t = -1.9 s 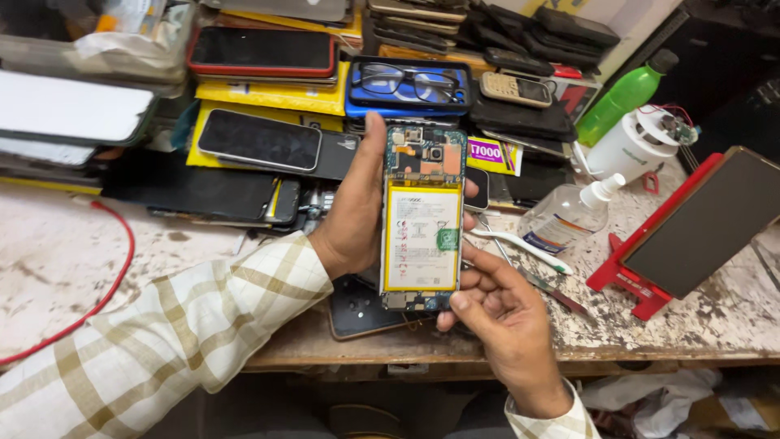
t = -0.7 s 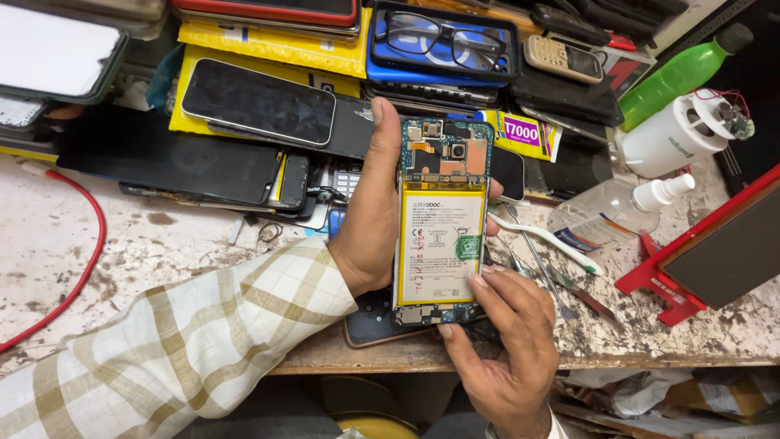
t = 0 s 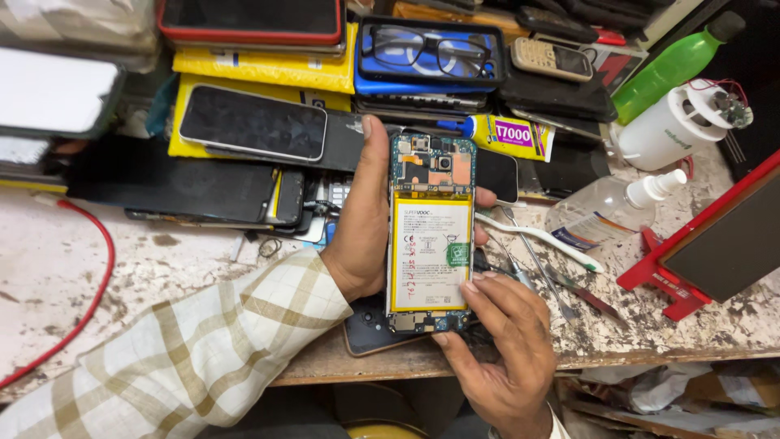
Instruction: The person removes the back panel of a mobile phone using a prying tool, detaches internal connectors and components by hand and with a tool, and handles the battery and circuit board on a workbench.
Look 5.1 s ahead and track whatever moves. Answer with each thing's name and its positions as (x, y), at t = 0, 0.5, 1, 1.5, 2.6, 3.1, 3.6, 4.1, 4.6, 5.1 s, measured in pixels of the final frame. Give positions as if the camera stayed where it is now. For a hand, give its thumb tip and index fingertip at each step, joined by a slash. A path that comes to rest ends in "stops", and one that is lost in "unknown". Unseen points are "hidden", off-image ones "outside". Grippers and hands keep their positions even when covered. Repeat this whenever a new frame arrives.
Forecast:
opened smartphone with exposed yellow-edged battery: (431, 233) (433, 231) (425, 232) (424, 232) (407, 312) (432, 434) (428, 418) (412, 361) (411, 368) (421, 358)
left hand: (361, 125)/(469, 162) (363, 126)/(470, 166) (359, 129)/(458, 168) (364, 135)/(451, 169) (284, 326)/(385, 294) outside/(466, 386) (376, 385)/(471, 379) (326, 324)/(444, 311) (327, 400)/(429, 300) (332, 414)/(437, 294)
right hand: (439, 331)/(468, 290) (439, 331)/(467, 288) (437, 330)/(444, 311) (441, 326)/(467, 304) (508, 304)/(506, 265) (486, 345)/(489, 322) (476, 354)/(481, 336) outside/(448, 433) outside (546, 401)/(514, 398)

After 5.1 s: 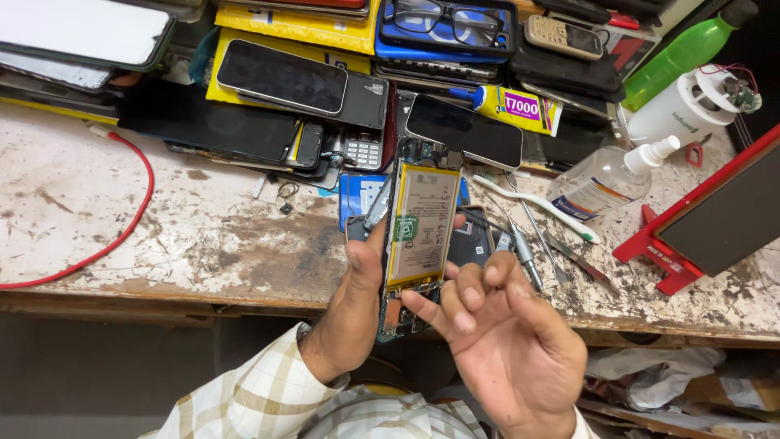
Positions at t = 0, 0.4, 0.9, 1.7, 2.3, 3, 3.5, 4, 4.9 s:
opened smartphone with exposed yellow-edged battery: (419, 240) (415, 293) (424, 308) (420, 318) (423, 318) (419, 313) (416, 320) (421, 318) (443, 314)
left hand: (342, 248)/(438, 204) (366, 238)/(458, 245) (370, 250)/(464, 265) (394, 265)/(463, 289) (386, 260)/(466, 286) (381, 257)/(461, 281) (392, 267)/(459, 292) (385, 253)/(471, 277) (401, 278)/(469, 276)
right hand: (524, 285)/(497, 282) (502, 261)/(510, 245) (475, 251)/(480, 232) (469, 264)/(468, 252) (470, 261)/(477, 239) (469, 269)/(472, 242) (479, 277)/(482, 259) (507, 277)/(508, 249) (485, 248)/(492, 219)

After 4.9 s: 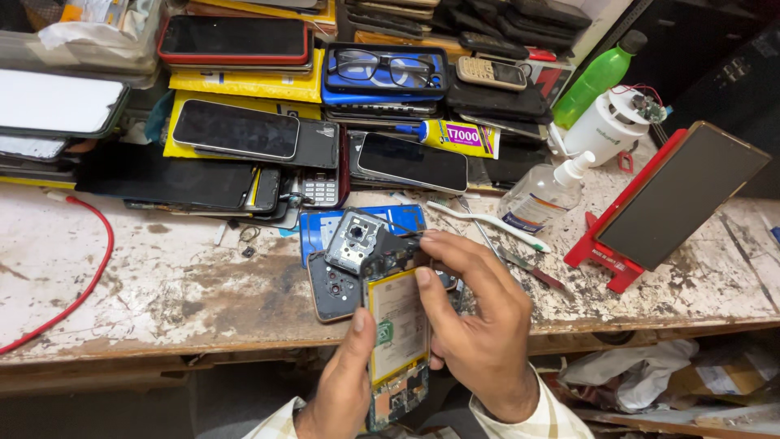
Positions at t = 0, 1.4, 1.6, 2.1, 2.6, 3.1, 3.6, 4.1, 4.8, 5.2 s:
left hand: (356, 308)/(424, 299) (382, 313)/(411, 272) (358, 297)/(422, 280) (362, 296)/(423, 281) (365, 295)/(425, 279) (387, 298)/(433, 280) (360, 279)/(425, 284) (364, 288)/(431, 295) (367, 291)/(431, 308) (368, 293)/(433, 304)
right hand: (427, 271)/(431, 244) (432, 258)/(427, 233) (429, 267)/(430, 240) (429, 272)/(435, 247) (429, 281)/(417, 259) (441, 286)/(438, 268) (436, 263)/(433, 235) (434, 277)/(427, 258) (436, 291)/(417, 285) (433, 285)/(429, 261)

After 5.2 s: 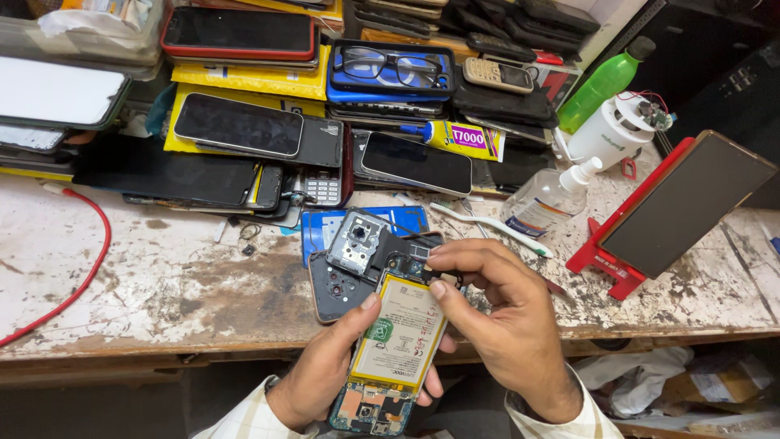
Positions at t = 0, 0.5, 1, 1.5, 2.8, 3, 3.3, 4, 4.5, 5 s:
opened smartphone with exposed yellow-edged battery: (394, 344) (393, 345) (394, 351) (396, 348) (397, 353) (397, 351) (400, 351) (399, 363) (401, 356) (403, 357)
left hand: (372, 295)/(437, 307) (379, 302)/(434, 314) (385, 308)/(435, 311) (383, 304)/(434, 313) (386, 310)/(435, 313) (387, 311)/(432, 311) (397, 319)/(425, 304) (390, 308)/(442, 327) (392, 310)/(441, 320) (395, 317)/(438, 316)
right hand: (439, 288)/(435, 263) (435, 293)/(429, 280) (448, 296)/(444, 286) (443, 297)/(442, 285) (440, 297)/(444, 281) (439, 299)/(441, 282) (445, 301)/(447, 283) (452, 305)/(440, 293) (451, 302)/(454, 292) (451, 308)/(453, 291)

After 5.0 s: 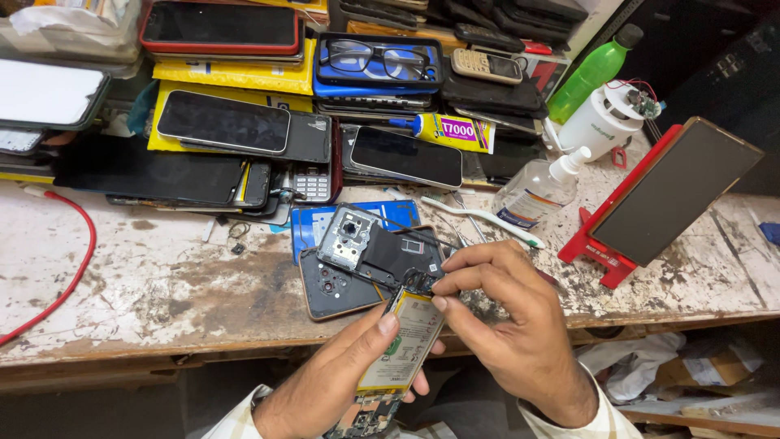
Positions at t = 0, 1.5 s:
left hand: (386, 314)/(430, 313) (390, 323)/(412, 297)
right hand: (443, 304)/(444, 286) (563, 403)/(505, 386)

